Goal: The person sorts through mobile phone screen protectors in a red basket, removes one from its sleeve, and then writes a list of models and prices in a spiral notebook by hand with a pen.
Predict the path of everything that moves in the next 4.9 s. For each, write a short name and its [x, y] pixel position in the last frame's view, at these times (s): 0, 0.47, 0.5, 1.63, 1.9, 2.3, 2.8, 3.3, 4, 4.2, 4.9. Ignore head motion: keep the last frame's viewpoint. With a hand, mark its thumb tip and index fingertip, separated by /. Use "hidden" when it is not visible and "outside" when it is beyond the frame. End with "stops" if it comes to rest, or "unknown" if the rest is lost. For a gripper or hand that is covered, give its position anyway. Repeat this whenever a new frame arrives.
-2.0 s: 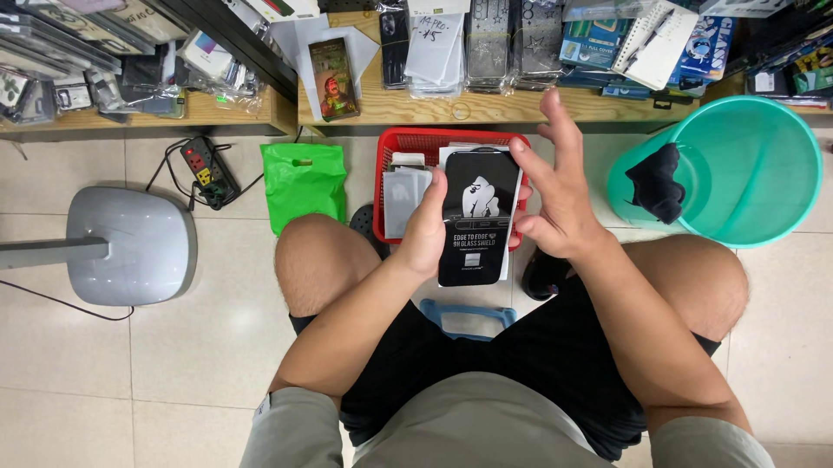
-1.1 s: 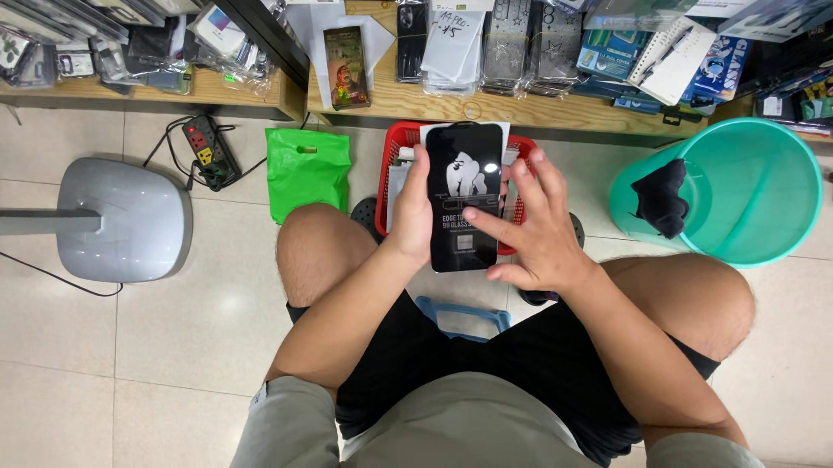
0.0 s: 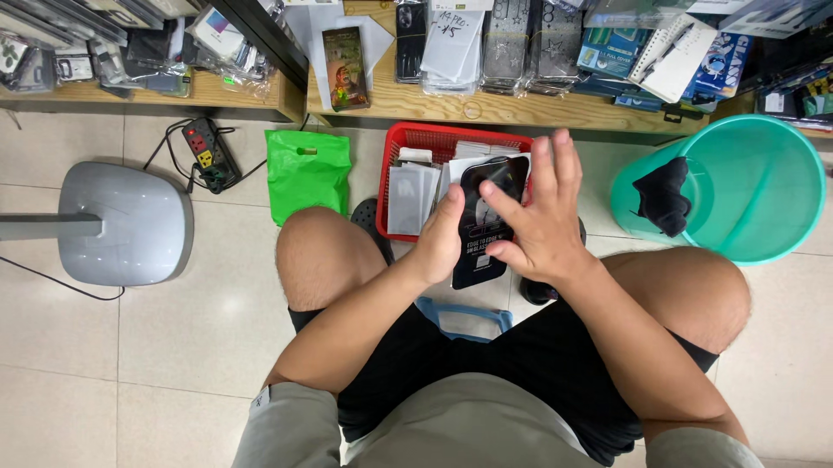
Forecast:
black glass screen protector with gorilla print: [487, 221] [440, 185] [439, 183] [441, 182] [452, 189] [484, 217] [494, 236] [494, 231] [499, 230] [504, 236] [495, 229]
white paper sleeve: [483, 217] [438, 180] [436, 177] [437, 177] [449, 183] [485, 211] [496, 231] [496, 229] [496, 227] [502, 233] [492, 227]
left hand: [464, 185]/[511, 175] [394, 141]/[468, 138] [388, 138]/[467, 139] [380, 147]/[471, 139] [396, 148]/[479, 136] [434, 166]/[492, 138] [467, 189]/[522, 180] [467, 172]/[534, 172] [474, 190]/[531, 168] [475, 193]/[528, 179] [463, 181]/[519, 150]
right hand: [486, 256]/[477, 188] [451, 303]/[427, 252] [450, 305]/[425, 255] [457, 318]/[431, 267] [461, 323]/[430, 278] [479, 296]/[452, 248] [520, 249]/[514, 174] [477, 261]/[473, 184] [520, 248]/[534, 160] [498, 258]/[500, 180] [519, 244]/[535, 154]

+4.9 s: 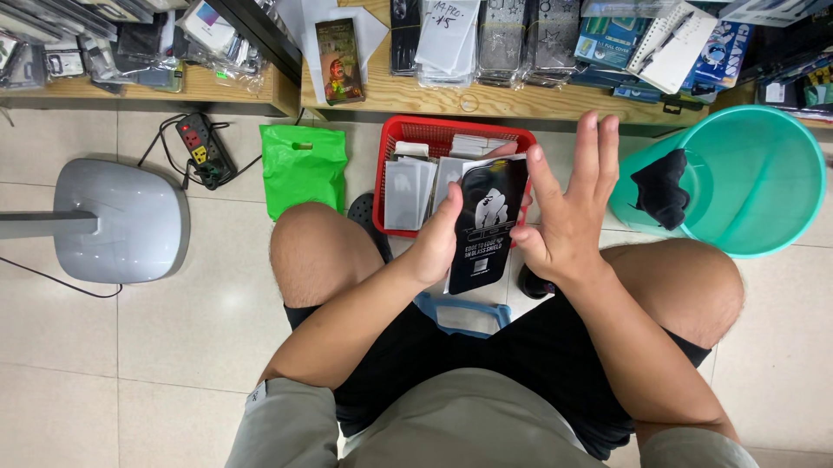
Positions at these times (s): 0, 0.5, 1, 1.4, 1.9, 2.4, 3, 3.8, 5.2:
black glass screen protector with gorilla print: [487, 226] [486, 239] [474, 223] [479, 223] [443, 185] [435, 182] [440, 183] [429, 170] [471, 204]
white paper sleeve: [484, 224] [481, 236] [469, 224] [460, 221] [427, 183] [431, 178] [432, 181] [426, 168] [437, 211]
left hand: [453, 178]/[511, 145] [489, 185]/[513, 142] [466, 167]/[494, 152] [489, 158]/[490, 134] [418, 133]/[447, 137] [402, 127]/[459, 134] [392, 134]/[429, 117] [381, 121]/[422, 91] [455, 149]/[486, 150]
right hand: [512, 241]/[526, 150] [495, 265]/[483, 185] [490, 261]/[473, 184] [484, 272]/[467, 199] [459, 319]/[433, 259] [467, 309]/[444, 259] [458, 310]/[437, 264] [483, 283]/[471, 217] [520, 251]/[493, 172]

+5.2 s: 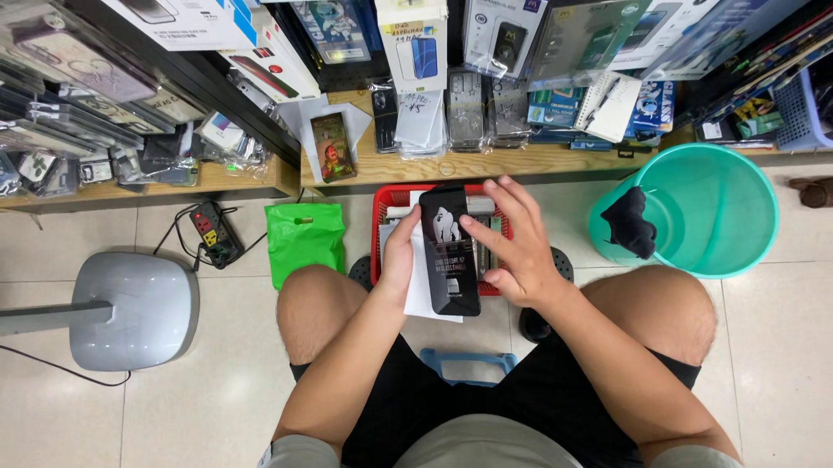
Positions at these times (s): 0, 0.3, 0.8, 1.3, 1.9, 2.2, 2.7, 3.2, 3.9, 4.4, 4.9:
black glass screen protector with gorilla print: [449, 251] [455, 260] [420, 227] [436, 232] [442, 225] [460, 216] [457, 226] [464, 245] [470, 250] [483, 250] [502, 229]
white paper sleeve: [420, 260] [423, 268] [400, 246] [412, 249] [424, 250] [437, 240] [433, 229] [451, 242] [450, 246] [461, 248] [450, 240]
left hand: [428, 207]/[456, 205] [442, 213]/[460, 212] [391, 190]/[419, 190] [407, 189]/[430, 187] [414, 192]/[416, 181] [431, 210]/[442, 189] [417, 231]/[413, 183] [493, 290]/[437, 198] [499, 301]/[452, 197] [504, 302]/[463, 200] [481, 258]/[456, 190]
right hand: [490, 284]/[460, 221] [500, 259]/[469, 196] [483, 316]/[445, 249] [491, 273]/[463, 217] [457, 247]/[468, 193] [444, 259]/[474, 189] [455, 276]/[490, 180] [457, 298]/[491, 192] [519, 314]/[482, 236] [529, 268]/[490, 195] [559, 217]/[529, 157]

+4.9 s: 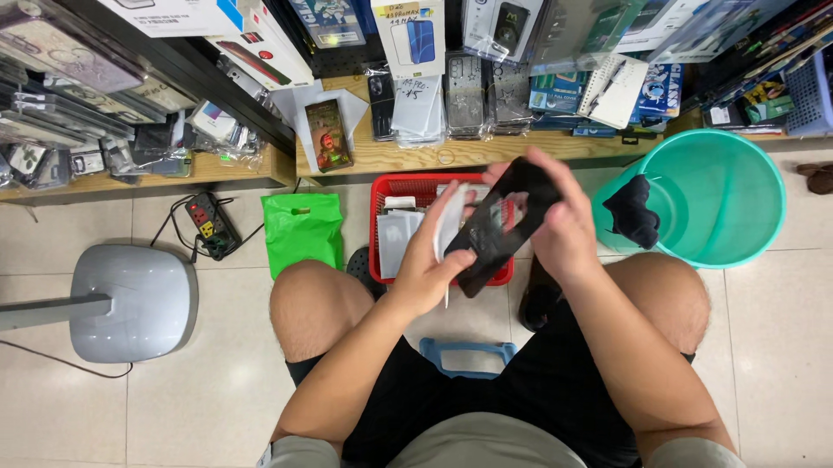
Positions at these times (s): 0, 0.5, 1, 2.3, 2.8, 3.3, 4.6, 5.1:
black glass screen protector with gorilla print: [501, 225] [581, 199] [548, 207] [462, 254] [428, 230] [415, 223] [417, 252] [424, 270]
white paper sleeve: [448, 237] [434, 240] [445, 259] [451, 273] [426, 256] [395, 245] [411, 263] [419, 269]
left hand: [479, 256]/[454, 185] [429, 213]/[442, 201] [438, 217]/[464, 215] [429, 237]/[495, 228] [387, 208]/[449, 201] [387, 216]/[418, 180] [365, 220]/[450, 201] [373, 254]/[427, 197]
right hand: [560, 214]/[529, 150] [648, 131]/[570, 106] [632, 138]/[548, 109] [491, 252]/[475, 178] [452, 310]/[425, 249] [477, 255]/[466, 216] [502, 206]/[509, 241] [496, 210]/[513, 236]

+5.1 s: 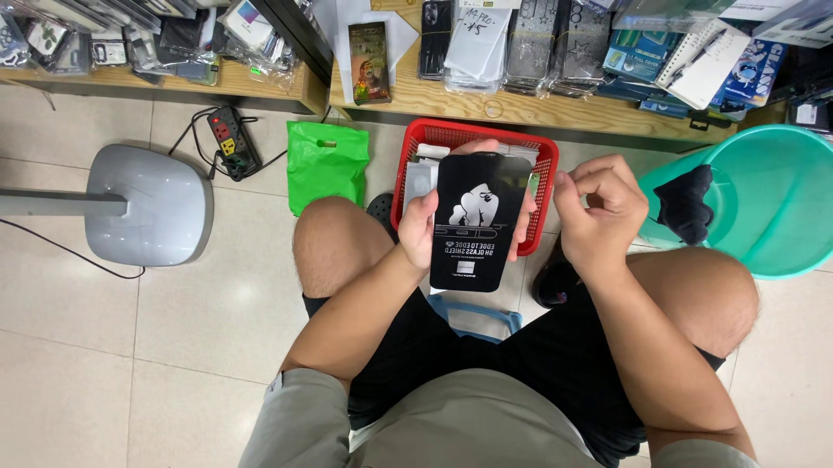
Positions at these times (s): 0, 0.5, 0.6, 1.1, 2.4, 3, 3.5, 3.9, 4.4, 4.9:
black glass screen protector with gorilla print: [476, 222] [475, 198] [487, 193] [535, 202] [653, 170] [636, 170] [556, 182] hidden hidden hidden
white paper sleeve: [471, 221] [468, 211] [459, 208] [537, 183] [553, 192] [559, 248] [567, 248] [499, 221] [448, 198] [408, 181]
left hand: [425, 196]/[495, 141] [427, 168]/[499, 132] [454, 181]/[490, 124] [517, 192]/[518, 128] [514, 195]/[503, 195] [536, 242]/[529, 235] [538, 211]/[535, 207] [504, 181]/[499, 175] [398, 131]/[378, 108] [366, 141]/[349, 116]
right hand: [557, 171]/[571, 203] [570, 184]/[583, 212] [566, 186]/[582, 207] [562, 178]/[565, 118] [746, 131]/[708, 74] [719, 119]/[657, 72] [628, 140]/[573, 107] [539, 177]/[510, 156] [465, 197]/[469, 196] [410, 206]/[438, 185]

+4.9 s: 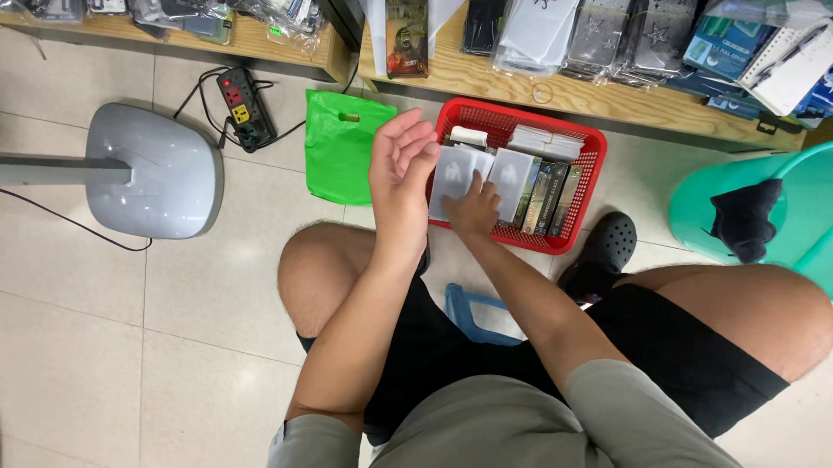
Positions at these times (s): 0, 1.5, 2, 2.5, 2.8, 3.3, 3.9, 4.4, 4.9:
white paper sleeve: [458, 179] [476, 182] stops
white paper sleeve: [510, 183] [520, 174] [622, 183] [667, 222] [681, 237] [755, 350] [764, 401] [731, 346] [720, 310]
black glass screen protector with gorilla print: hidden hidden hidden [606, 166] [615, 154] [632, 209] outside [652, 230] [613, 234]
left hand: [433, 146]/[414, 114] [465, 151]/[456, 125] [581, 147]/[584, 125] [609, 158]/[611, 174] [618, 155]/[618, 177] [603, 181]/[679, 203] [637, 249]/[702, 288] [610, 173]/[679, 194] [591, 172]/[662, 187]
right hand: [444, 196]/[475, 174] [503, 191]/[514, 193] [571, 171]/[569, 161] [585, 226]/[589, 208] [587, 228]/[585, 221] [741, 208]/[701, 140] outside [803, 161]/[687, 111] [773, 229]/[732, 110]

